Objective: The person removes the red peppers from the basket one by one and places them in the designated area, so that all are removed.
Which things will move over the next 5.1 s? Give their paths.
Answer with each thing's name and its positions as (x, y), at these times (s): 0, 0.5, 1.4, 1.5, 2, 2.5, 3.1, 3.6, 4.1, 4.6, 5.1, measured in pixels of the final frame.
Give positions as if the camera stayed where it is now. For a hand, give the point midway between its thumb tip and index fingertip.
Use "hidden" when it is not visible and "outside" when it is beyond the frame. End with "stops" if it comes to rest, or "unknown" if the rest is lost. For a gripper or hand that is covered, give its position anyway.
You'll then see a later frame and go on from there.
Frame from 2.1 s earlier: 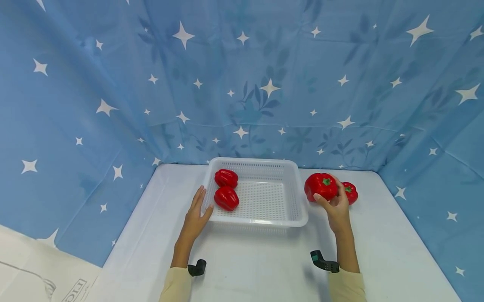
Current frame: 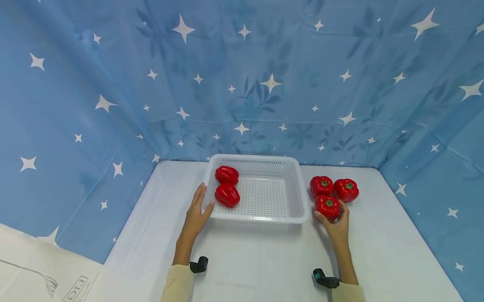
right hand: (333, 206) (333, 205) (333, 206) (333, 206) (333, 207) (335, 207) (342, 206) (350, 192) (324, 172) (280, 170) (257, 174)

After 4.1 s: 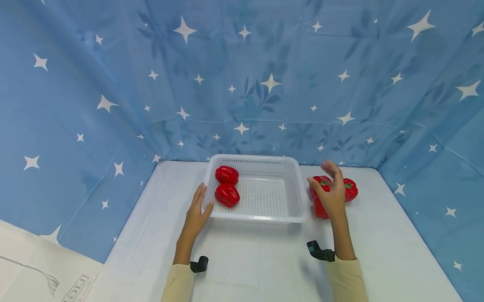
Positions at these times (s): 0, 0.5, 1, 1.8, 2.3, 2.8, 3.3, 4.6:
right hand: (323, 171) (279, 169) (256, 173) (242, 187) (236, 192) (231, 195) stops

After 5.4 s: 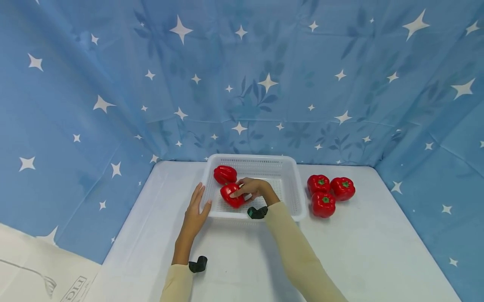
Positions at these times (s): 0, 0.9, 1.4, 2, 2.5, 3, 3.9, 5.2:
red bell pepper: (233, 195) (239, 184) (246, 175) (258, 176) (275, 177) (301, 178) (350, 188) (351, 207)
right hand: (236, 192) (242, 181) (249, 171) (265, 174) (281, 176) (308, 175) (358, 188) (360, 209)

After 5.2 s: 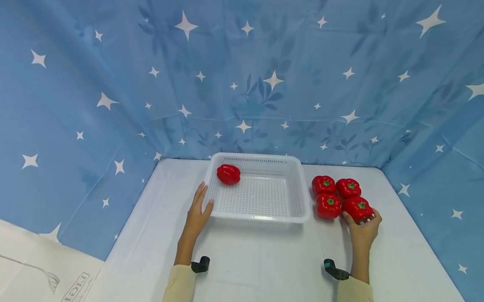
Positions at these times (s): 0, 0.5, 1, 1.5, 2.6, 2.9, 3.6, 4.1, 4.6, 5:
right hand: (366, 212) (365, 211) (363, 212) (364, 213) (371, 214) (378, 204) (343, 179) (299, 166) (265, 165) (255, 167)

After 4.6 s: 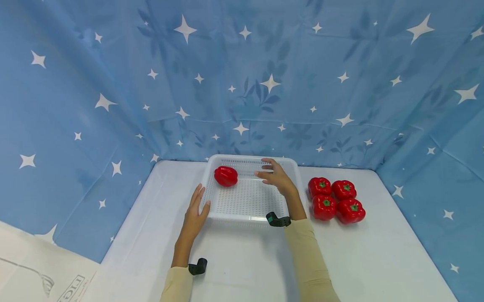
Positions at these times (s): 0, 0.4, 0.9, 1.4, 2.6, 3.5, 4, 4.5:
red bell pepper: (225, 176) (225, 176) (225, 176) (225, 176) (227, 176) (235, 171) (241, 170) (248, 169)
right hand: (262, 166) (252, 169) (243, 172) (235, 174) (232, 177) (239, 167) (244, 166) (251, 165)

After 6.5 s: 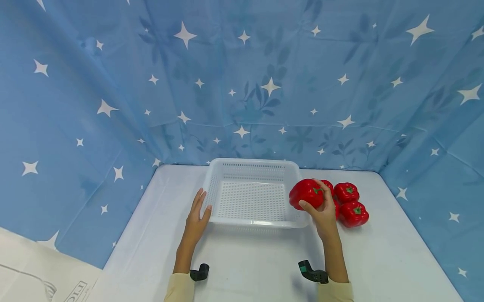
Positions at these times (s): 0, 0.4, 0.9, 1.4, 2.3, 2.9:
red bell pepper: (306, 195) (331, 209) (345, 230) stops
right hand: (313, 191) (338, 204) (350, 223) (346, 229) stops

